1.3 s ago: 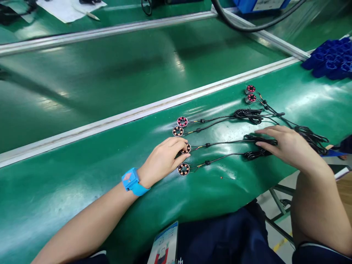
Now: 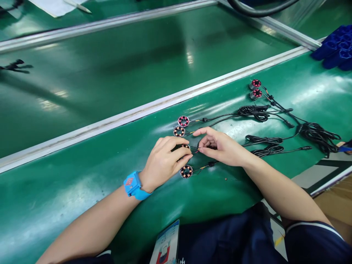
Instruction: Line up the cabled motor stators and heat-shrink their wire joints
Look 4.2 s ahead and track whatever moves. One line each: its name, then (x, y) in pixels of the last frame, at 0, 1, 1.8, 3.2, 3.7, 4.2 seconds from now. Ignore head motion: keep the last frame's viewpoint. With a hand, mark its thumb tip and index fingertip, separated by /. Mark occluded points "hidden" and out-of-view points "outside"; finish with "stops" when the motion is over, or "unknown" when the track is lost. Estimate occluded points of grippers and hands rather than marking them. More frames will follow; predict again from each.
copper-wound motor stator with black cable: (186, 150) (185, 151) (185, 160) stops
copper-wound motor stator with black cable: (179, 131) (179, 131) (179, 140) (184, 146) stops
red-wound motor stator with black cable: (183, 121) (183, 121) (183, 121) (183, 121) (179, 127) (182, 129)
left hand: (191, 155)/(190, 153) (186, 160)/(185, 156) (183, 146)/(179, 142) (184, 132)/(180, 115) (180, 133)/(180, 120) (186, 135)/(185, 129)
right hand: (201, 151)/(194, 137) (197, 149)/(190, 139) (195, 144)/(185, 135) (206, 130)/(196, 116) (197, 133)/(190, 127) (196, 129)/(188, 122)

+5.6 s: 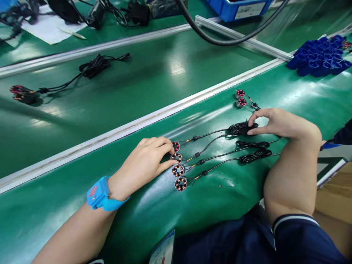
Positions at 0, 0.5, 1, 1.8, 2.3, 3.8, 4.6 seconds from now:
red-wound motor stator with black cable: (17, 90) (17, 90) (17, 90) (17, 90) (17, 90) (104, 105) (72, 173)
copper-wound motor stator with black cable: (22, 98) (22, 98) (22, 98) (22, 98) (22, 98) (107, 115) (93, 176)
left hand: (179, 162)/(173, 155) (179, 162)/(173, 154) (177, 162)/(171, 156) (176, 159)/(174, 148) (163, 137)/(160, 129) (122, 114)/(110, 120) (120, 186)/(121, 172)
right hand: (247, 131)/(249, 126) (255, 135)/(251, 131) (262, 135)/(256, 131) (263, 165)/(259, 163) (263, 166)/(260, 165) (260, 168)/(257, 168) (148, 95)/(134, 95)

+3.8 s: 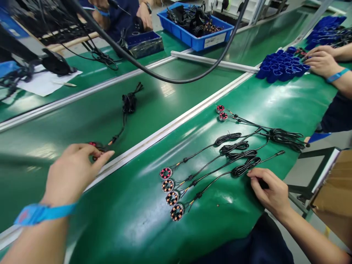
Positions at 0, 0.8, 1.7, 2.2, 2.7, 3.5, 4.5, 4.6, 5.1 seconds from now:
red-wound motor stator with black cable: (92, 147) (5, 258) (30, 241) (45, 226) (154, 151) (131, 159) (131, 160) stops
copper-wound motor stator with black cable: (96, 155) (94, 217) (83, 227) (99, 209) (164, 157) (159, 163) stops
left hand: (112, 150)/(101, 158) (114, 226)/(114, 209) (111, 224)/(111, 214) (114, 209)/(122, 200) (167, 166)/(166, 158) (163, 166)/(164, 165) stops
right hand: (254, 178)/(251, 178) (136, 126)/(123, 128) (192, 141)/(182, 138) (192, 138)/(192, 131) (232, 127)/(233, 120) (177, 145)/(171, 142) (177, 149)/(167, 141) (176, 150)/(168, 140) (170, 146)/(171, 148)

